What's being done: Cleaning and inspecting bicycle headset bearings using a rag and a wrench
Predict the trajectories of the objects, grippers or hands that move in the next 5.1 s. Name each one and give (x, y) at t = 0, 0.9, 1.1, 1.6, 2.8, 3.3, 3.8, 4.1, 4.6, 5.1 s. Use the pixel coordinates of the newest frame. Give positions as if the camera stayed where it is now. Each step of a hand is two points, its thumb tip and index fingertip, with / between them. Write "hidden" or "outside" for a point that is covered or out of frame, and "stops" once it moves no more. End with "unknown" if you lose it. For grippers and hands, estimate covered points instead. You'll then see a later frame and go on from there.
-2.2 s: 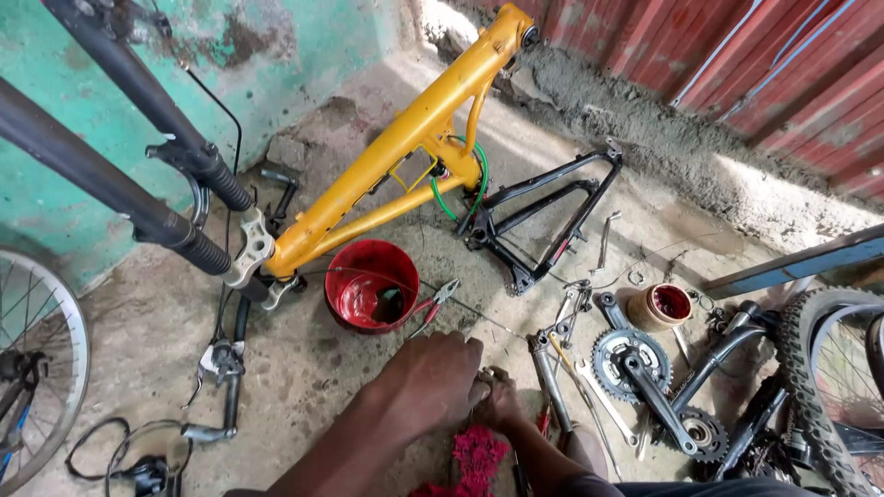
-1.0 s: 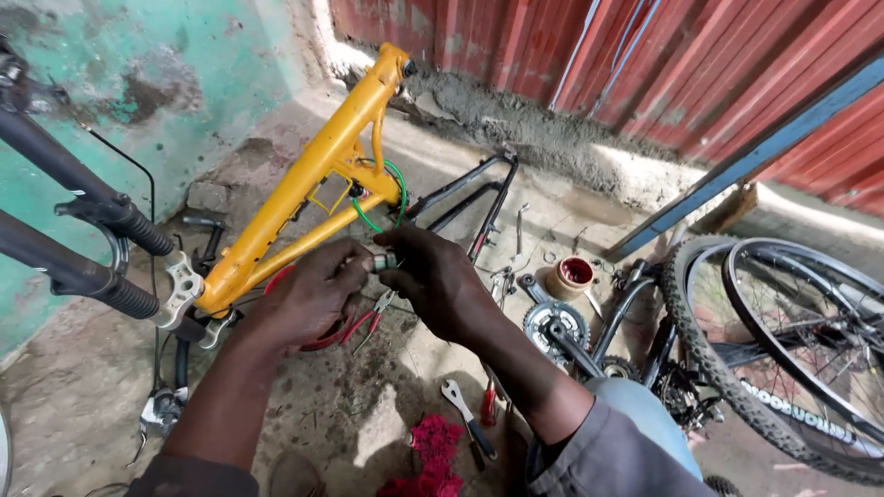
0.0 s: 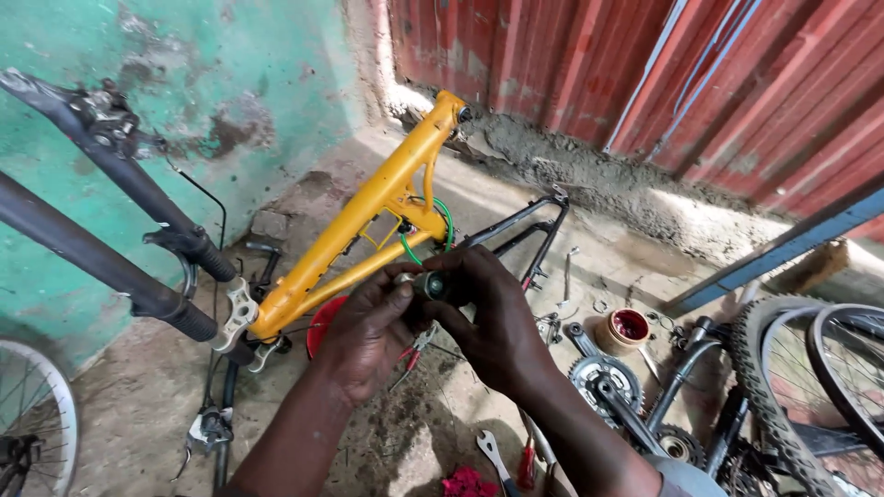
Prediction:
metal pivot bolt with bearing: (427, 283) (425, 297) (424, 298) (424, 295) (415, 271) (405, 267) (400, 266) (400, 266) (403, 268) (419, 280)
left hand: (411, 285)/(415, 271) (402, 274)/(424, 300) (401, 273)/(424, 296) (397, 269)/(430, 283) (418, 297)/(408, 260) (409, 290)/(394, 251) (408, 287)/(393, 256) (411, 286)/(395, 258) (404, 297)/(393, 255) (396, 277)/(408, 268)
right hand: (415, 312)/(420, 271) (440, 328)/(426, 281) (439, 330)/(430, 284) (433, 304)/(433, 285) (447, 297)/(447, 245) (425, 331)/(411, 286) (416, 334)/(415, 284) (410, 339)/(418, 281) (424, 335)/(412, 281) (444, 292)/(444, 273)

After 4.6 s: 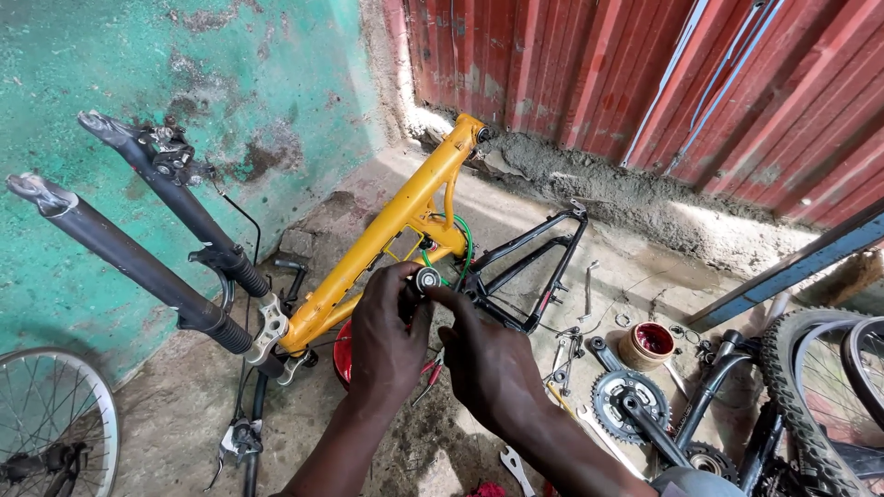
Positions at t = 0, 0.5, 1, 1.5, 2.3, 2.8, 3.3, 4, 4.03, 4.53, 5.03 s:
metal pivot bolt with bearing: (427, 280) (442, 291) (438, 294) (408, 288) (435, 293) (449, 303) (446, 307) (445, 304) (445, 304) (461, 293) (465, 297)
left hand: (427, 307)/(416, 268) (420, 289)/(431, 280) (434, 295)/(433, 285) (426, 304)/(405, 283) (436, 311)/(433, 289) (444, 311)/(449, 300) (441, 315)/(445, 300) (452, 312)/(446, 298) (451, 313)/(447, 297) (439, 300)/(443, 283) (451, 308)/(451, 280)
right hand: (448, 344)/(436, 292) (466, 302)/(466, 284) (467, 308)/(468, 290) (476, 313)/(482, 249) (460, 320)/(463, 275) (461, 324)/(464, 293) (463, 333)/(476, 305) (458, 326)/(461, 285) (458, 324)/(460, 286) (478, 312)/(478, 284) (488, 300)/(483, 308)

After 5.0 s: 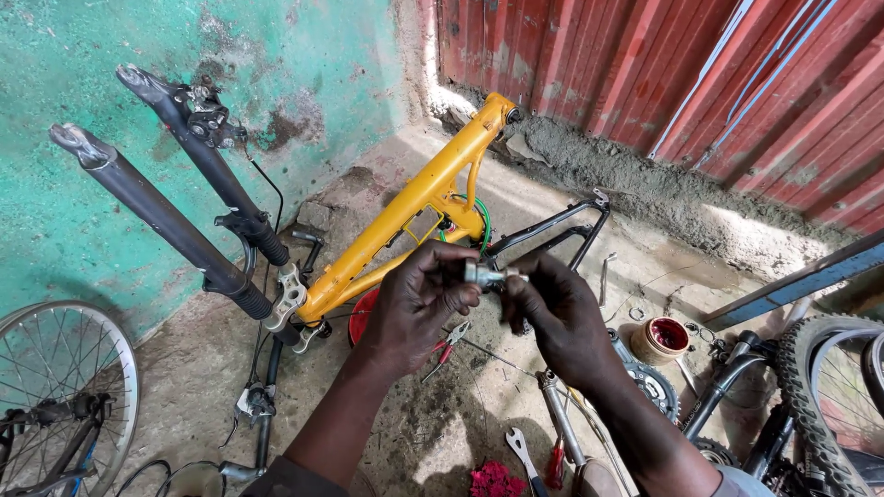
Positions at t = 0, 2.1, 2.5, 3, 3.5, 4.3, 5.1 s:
metal pivot bolt with bearing: (490, 275) (463, 305) (463, 304) (453, 288) (419, 272) (448, 296) (405, 299)
red rag: (495, 480) (489, 492) (483, 456) (505, 347) (494, 318) (508, 336) (475, 359)
left hand: (476, 285)/(477, 257) (484, 324)/(488, 295) (475, 317)/(481, 283) (469, 300)/(478, 280) (441, 274)/(447, 269) (465, 304)/(474, 285) (453, 305)/(443, 305)
right hand: (514, 280)/(506, 288) (446, 473)/(450, 474) (489, 426)/(479, 386) (501, 337)/(502, 281) (551, 258)/(540, 280) (536, 257)/(541, 274) (515, 299)/(498, 299)

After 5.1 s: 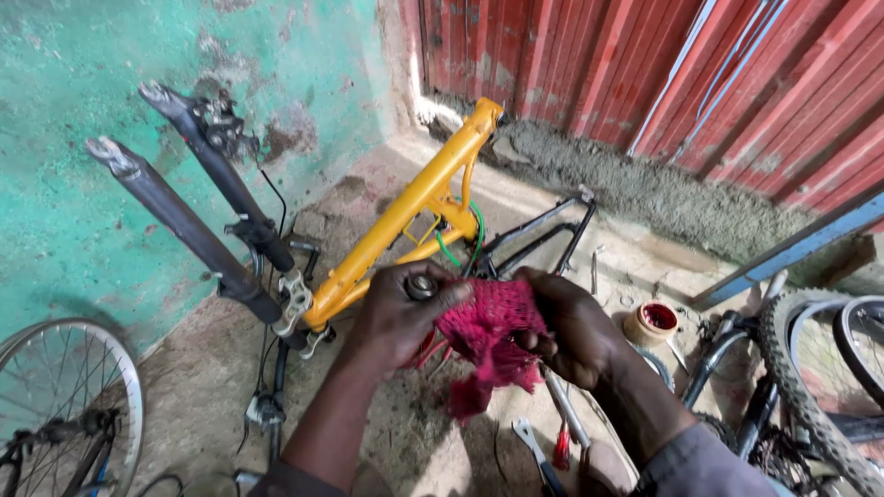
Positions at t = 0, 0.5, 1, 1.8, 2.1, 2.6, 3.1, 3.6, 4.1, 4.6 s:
metal pivot bolt with bearing: (421, 286) (414, 279) (415, 286) (454, 278) (455, 291) (462, 290) (468, 289) (469, 287) (470, 284) (467, 279)
red rag: (490, 335) (479, 352) (467, 332) (474, 325) (486, 342) (486, 362) (507, 315) (492, 355) (506, 350) (501, 348)
left hand: (466, 290)/(456, 291) (450, 266)/(455, 284) (369, 249)/(419, 249) (445, 261)/(447, 279) (474, 278)/(464, 289) (451, 265)/(447, 285) (459, 259)/(453, 274) (460, 263)/(455, 282) (484, 279)/(468, 270) (477, 276)/(474, 239)
right hand: (522, 284)/(507, 284) (505, 312)/(488, 294) (458, 318)/(453, 291) (474, 281)/(472, 277) (486, 278)/(476, 281) (473, 298)/(475, 295) (523, 260)/(508, 262) (475, 305)/(478, 285) (496, 276)/(493, 287) (507, 274)/(490, 282)

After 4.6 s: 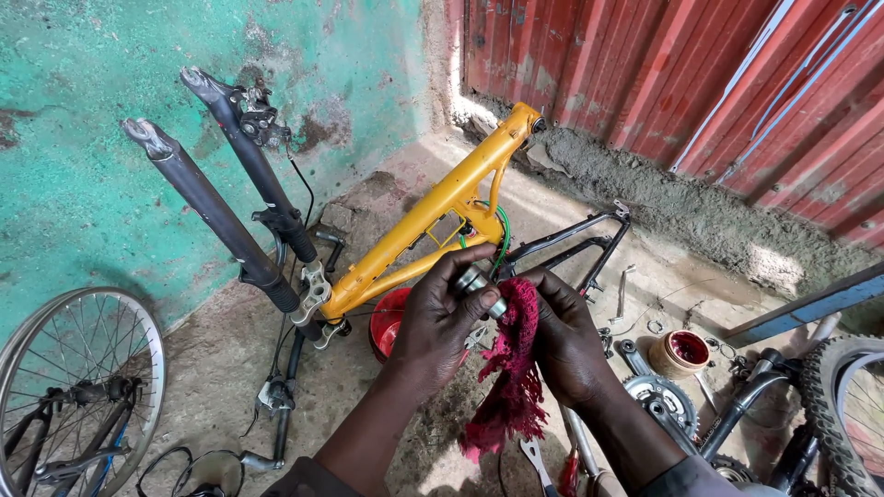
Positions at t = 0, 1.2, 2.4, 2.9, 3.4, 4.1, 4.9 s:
metal pivot bolt with bearing: (482, 291) hidden hidden (461, 339) (453, 324) (478, 309) (493, 326)
red rag: (512, 366) (503, 354) (386, 344) (511, 403) (514, 360) (508, 383) (503, 396)
left hand: (492, 290)/(493, 250) (474, 267)/(475, 275) (280, 236)/(284, 258) (493, 351)/(487, 349) (485, 329)/(483, 325) (479, 318)/(482, 298) (487, 332)/(483, 306)
right hand: (525, 290)/(506, 296) (562, 276)/(552, 275) (508, 383)/(500, 367) (507, 360)/(508, 351) (529, 316)/(529, 312) (502, 331)/(508, 328) (507, 321)/(524, 324)

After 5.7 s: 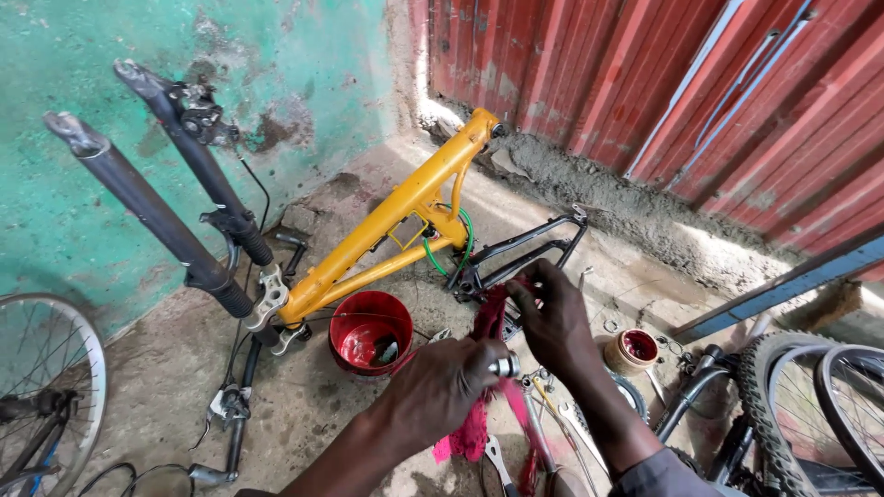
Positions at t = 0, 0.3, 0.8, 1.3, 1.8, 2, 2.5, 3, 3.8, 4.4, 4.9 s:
metal pivot bolt with bearing: (504, 366) (462, 328) (444, 319) (433, 300) (448, 315) (448, 314) (438, 302) (421, 293) (428, 298) (443, 309) (448, 313)
red rag: (486, 387) (480, 348) (470, 397) (450, 395) (453, 408) (451, 393) (452, 388) (446, 379) (450, 379) (454, 394) (454, 399)
left hand: (490, 374)/(499, 354) (456, 341)/(450, 306) (451, 329)/(444, 304) (441, 313)/(434, 289) (446, 316)/(449, 304) (446, 314)/(449, 304) (436, 307)/(436, 294) (424, 296)/(424, 283) (437, 307)/(432, 291) (446, 319)/(442, 299) (451, 320)/(446, 305)
right hand: (508, 290)/(513, 289) (509, 292)/(514, 291) (466, 322)/(477, 315) (466, 337)/(464, 331) (470, 328)/(467, 319) (472, 325)/(470, 318) (475, 347)/(480, 315) (486, 334)/(478, 324) (482, 315)/(468, 311) (474, 343)/(466, 319) (477, 334)/(476, 319)

